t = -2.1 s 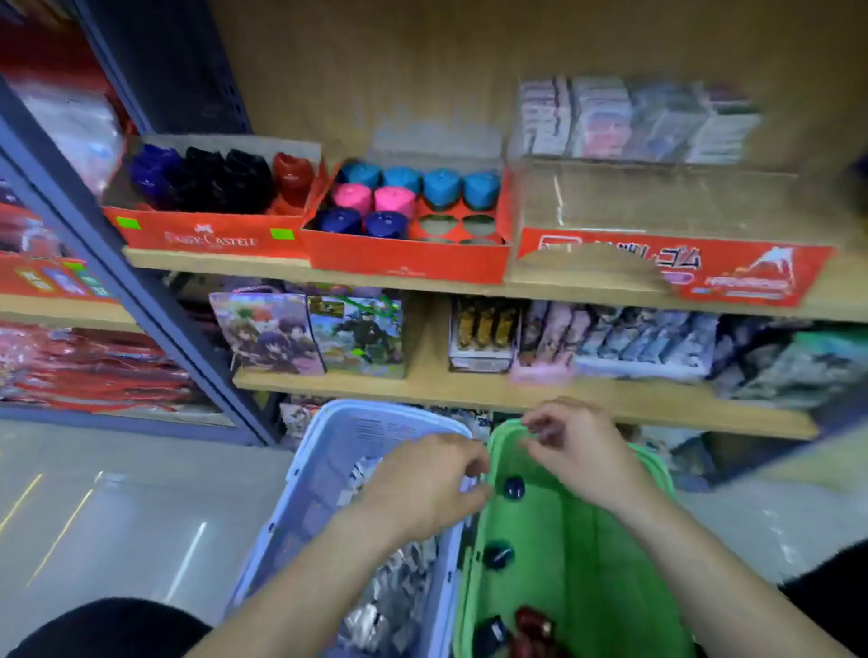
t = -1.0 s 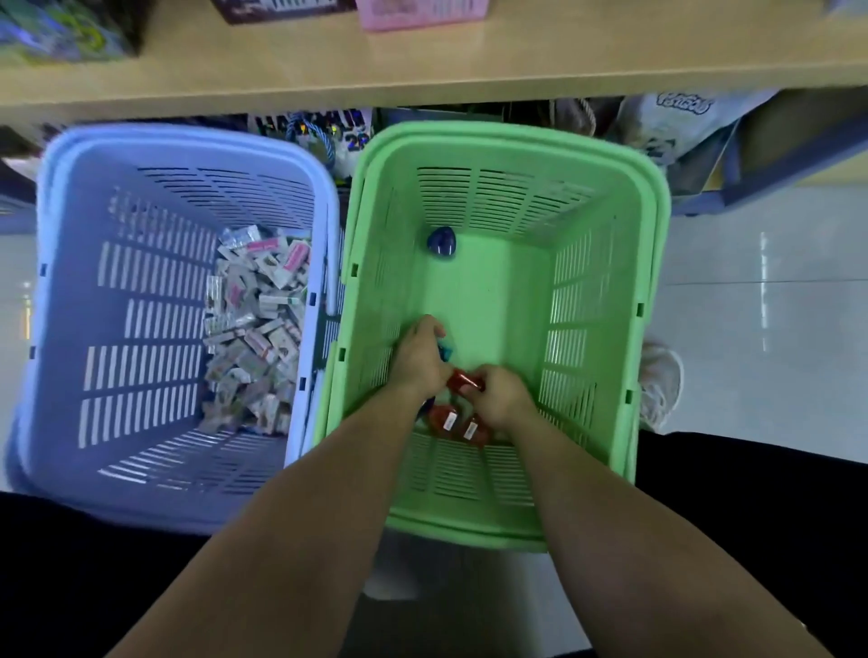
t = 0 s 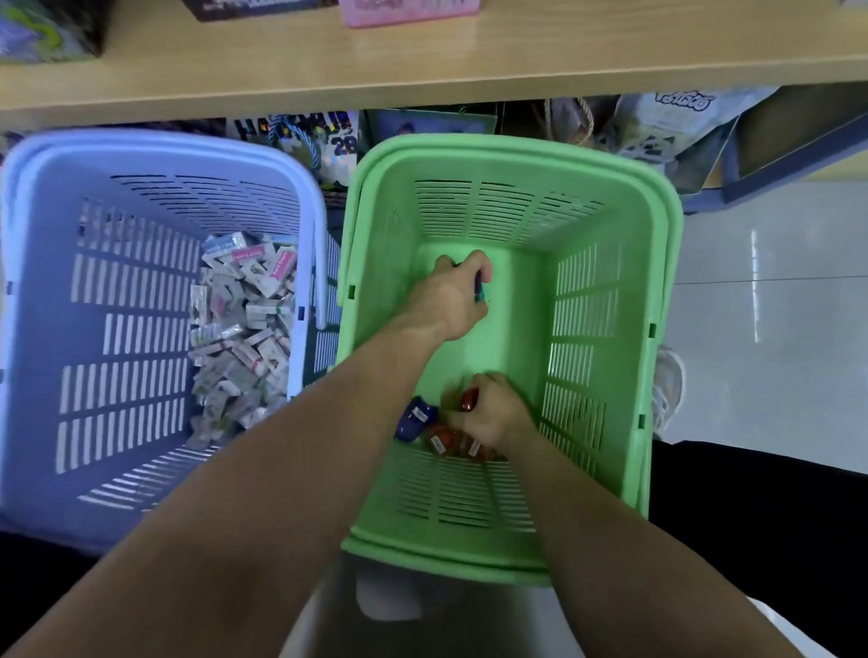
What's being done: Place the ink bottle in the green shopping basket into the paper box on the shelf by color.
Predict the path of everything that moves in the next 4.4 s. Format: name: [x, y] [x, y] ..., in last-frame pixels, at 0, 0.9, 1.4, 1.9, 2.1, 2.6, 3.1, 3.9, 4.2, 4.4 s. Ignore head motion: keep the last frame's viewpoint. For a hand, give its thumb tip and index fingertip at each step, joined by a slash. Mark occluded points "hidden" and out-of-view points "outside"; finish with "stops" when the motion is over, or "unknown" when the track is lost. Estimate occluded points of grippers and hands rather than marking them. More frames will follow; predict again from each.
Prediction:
navy-capped teal ink bottle: [468, 278] [324, 276] outside hidden hidden hidden hidden hidden hidden hidden
flat blue ink bottle: [416, 419] [438, 290] outside hidden hidden hidden hidden hidden hidden hidden
flat red ink bottle: [468, 399] [484, 292] [110, 255] hidden hidden hidden hidden hidden hidden hidden
left hand: [476, 300]/[482, 282] [362, 299]/[352, 286] outside unknown
right hand: [441, 417]/[464, 403] [435, 302]/[447, 284] outside unknown

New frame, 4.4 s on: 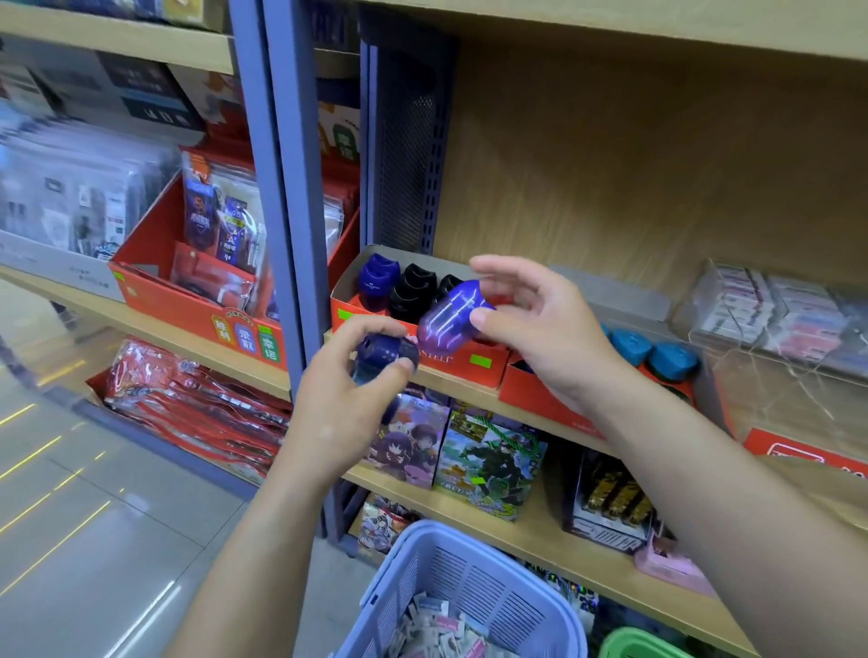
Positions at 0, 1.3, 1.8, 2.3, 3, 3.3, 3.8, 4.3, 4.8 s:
navy-capped teal ink bottle: [384, 357] [502, 367] [647, 378] [632, 394] stops
navy-capped teal ink bottle: [389, 406] [453, 392] [540, 430] [538, 415] [584, 384] [631, 385] [690, 377] [688, 406] [686, 413]
flat blue ink bottle: [452, 316] [370, 290] stops
left hand: [407, 359]/[408, 332] [508, 406]/[505, 338] [583, 441]/[580, 362] [588, 429]/[584, 391] [599, 415]/[599, 355] [644, 416]/[631, 360] [627, 451]/[625, 388] [616, 448]/[620, 386] [618, 448]/[622, 385]
right hand: [471, 317]/[469, 273] [490, 395]/[505, 358] [647, 384]/[653, 350] [628, 400]/[627, 368] [632, 409]/[617, 366] [659, 420]/[670, 362] [703, 395]/[687, 346] [691, 420]/[672, 385] [701, 411]/[680, 393]

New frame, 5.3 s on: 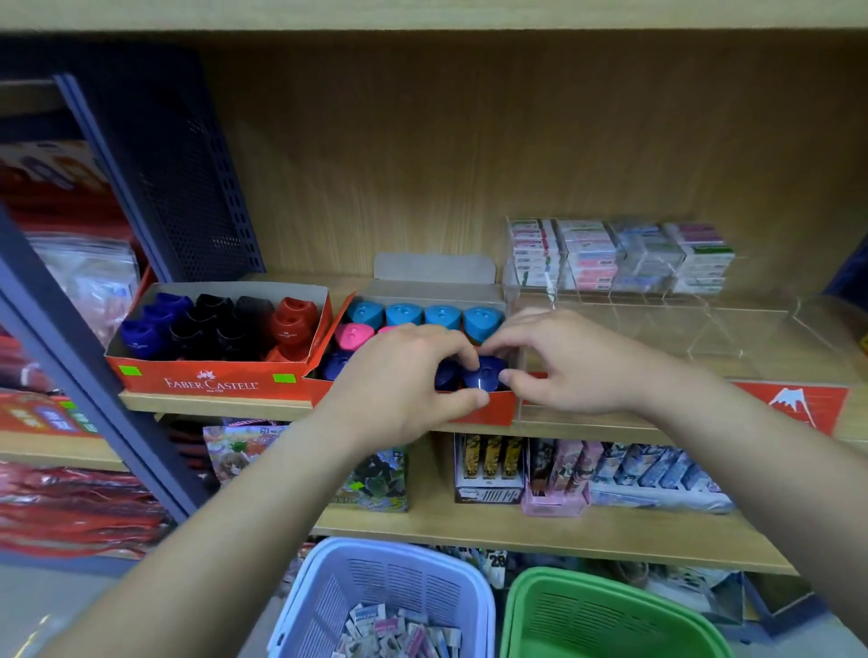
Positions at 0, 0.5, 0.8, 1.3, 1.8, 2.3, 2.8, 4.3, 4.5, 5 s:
flat red ink bottle: hidden hidden hidden hidden hidden outside hidden [588, 652] [574, 619] [437, 430]
pink-capped orange ink bottle: hidden hidden hidden hidden hidden outside outside outside [520, 634] [249, 520]
pink-capped orange ink bottle: hidden hidden hidden hidden hidden outside outside outside outside [214, 563]
left hand: [487, 394]/[476, 365] [483, 400]/[494, 357] [477, 402]/[499, 363] [490, 389]/[492, 354] [486, 433]/[480, 382] outside outside [574, 634]/[554, 600] [497, 590]/[482, 542] [306, 492]/[290, 456]
right hand: [498, 377]/[476, 363] [505, 405]/[512, 377] [503, 404]/[511, 375] [506, 399]/[510, 372] [516, 421]/[506, 354] outside outside outside/[570, 590] [553, 601]/[553, 577] [386, 463]/[384, 406]

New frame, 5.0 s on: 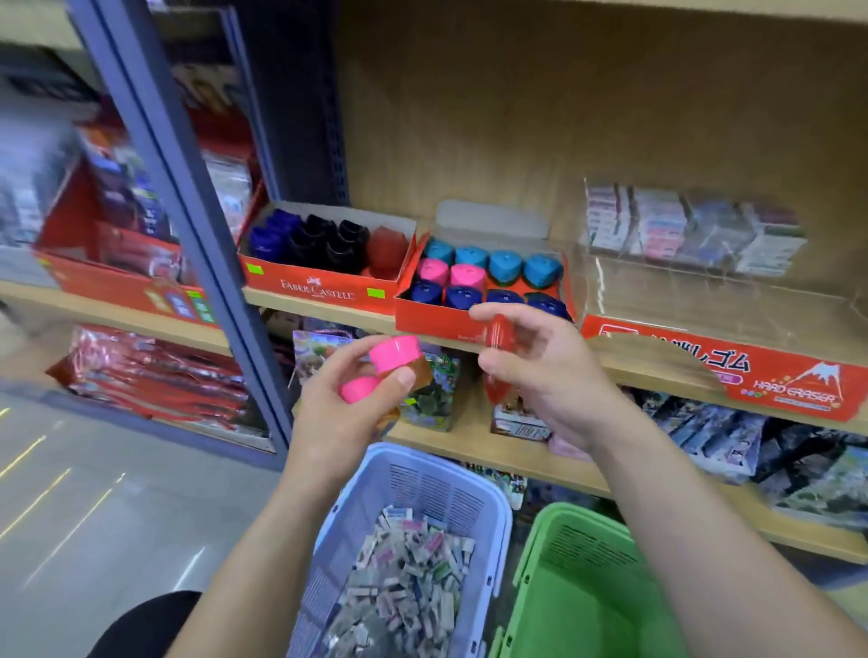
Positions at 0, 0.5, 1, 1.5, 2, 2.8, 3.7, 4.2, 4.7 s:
flat red ink bottle: [498, 358] [414, 345] [362, 550] [362, 550] [360, 547] [391, 392] [365, 257] [372, 260] [378, 263]
pink-capped orange ink bottle: [400, 361] [355, 264] [350, 324] [326, 531] [331, 520] [353, 351] [317, 284] [373, 273] [509, 264]
pink-capped orange ink bottle: [364, 392] [322, 291] [320, 352] [304, 532] [309, 518] [308, 375] [274, 302] [323, 293] [403, 322]
left hand: [406, 374]/[395, 346] [380, 271]/[363, 252] [367, 334]/[345, 306] [338, 549]/[330, 509] [343, 533]/[335, 496] [366, 373]/[346, 324] [328, 299]/[304, 256] [384, 296]/[362, 251] [436, 323]/[434, 289]
right hand: [475, 359]/[475, 318] [413, 240]/[411, 253] [402, 317]/[402, 323] [388, 563]/[382, 546] [372, 570]/[369, 542] [393, 407]/[404, 353] [373, 264]/[369, 247] [353, 281]/[357, 249] [505, 274]/[498, 239]

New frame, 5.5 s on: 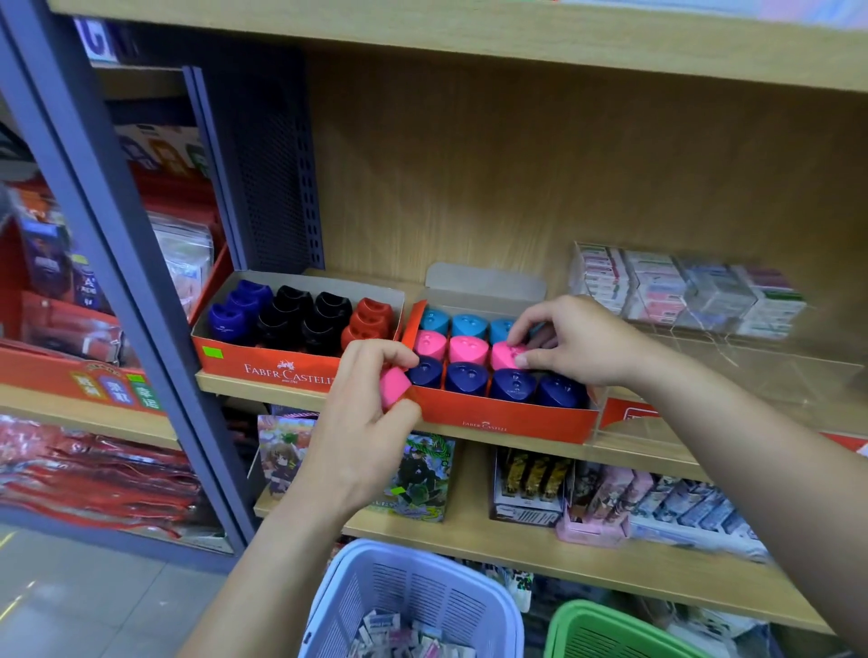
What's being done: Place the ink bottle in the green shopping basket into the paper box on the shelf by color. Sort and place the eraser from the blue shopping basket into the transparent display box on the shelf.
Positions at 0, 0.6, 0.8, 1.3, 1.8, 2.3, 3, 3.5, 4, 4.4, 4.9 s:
pink-capped orange ink bottle: [395, 387] [491, 369] [530, 345] [563, 355] [553, 359] [554, 359] [555, 366] [555, 366] hidden hidden hidden
left hand: [406, 413]/[417, 370] [502, 412]/[474, 329] [517, 414]/[491, 337] [503, 423]/[493, 372] [497, 421]/[492, 372] [496, 420]/[491, 371] [564, 403]/[553, 342] [488, 503]/[486, 490] outside outside outside/[372, 644]
right hand: [513, 362]/[507, 349] [479, 386]/[475, 339] [531, 352]/[523, 314] [546, 362]/[542, 329] [535, 352]/[533, 340] [534, 356]/[538, 346] [590, 371]/[570, 349] [586, 513]/[566, 476] outside/[413, 648] outside/[402, 633] outside/[407, 655]

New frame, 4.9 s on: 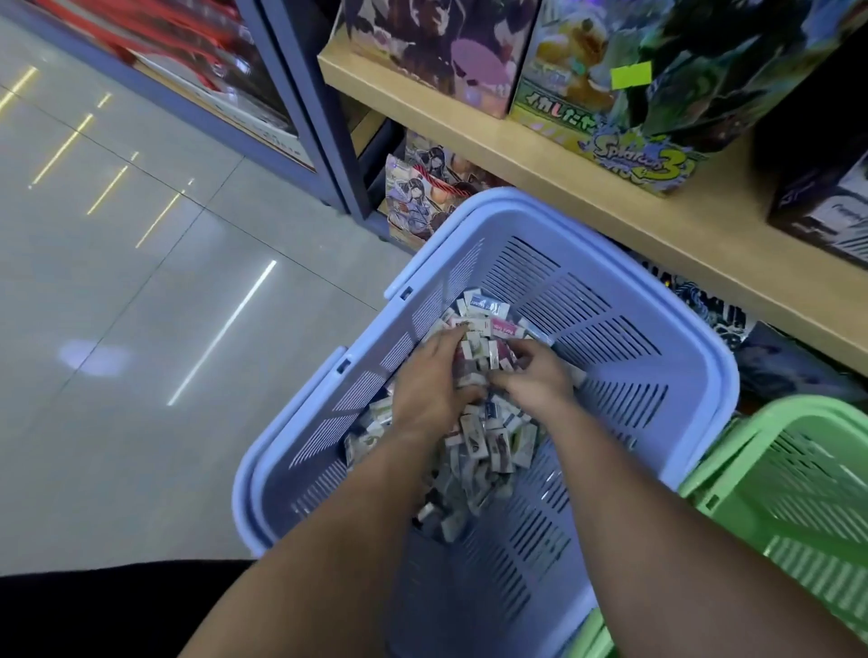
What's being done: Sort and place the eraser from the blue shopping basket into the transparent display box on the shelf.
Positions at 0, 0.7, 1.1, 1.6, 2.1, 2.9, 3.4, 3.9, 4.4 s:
handful of small white erasers: [477, 364] [477, 365] [471, 367] [504, 360] outside [776, 507] outside [808, 521] [838, 552]
left hand: [490, 391]/[464, 321] [488, 384]/[466, 343] [478, 362]/[454, 349] [514, 348]/[490, 340] outside/[864, 528] [867, 475]/[641, 352] [785, 491]/[720, 352] [698, 392]/[685, 266] [686, 417]/[801, 318]
right hand: [482, 377]/[500, 345] [488, 375]/[493, 343] [478, 366]/[480, 351] [515, 342]/[503, 328] outside [738, 412]/[715, 363] [789, 418]/[801, 371] [754, 444]/[738, 415] [715, 440]/[718, 395]

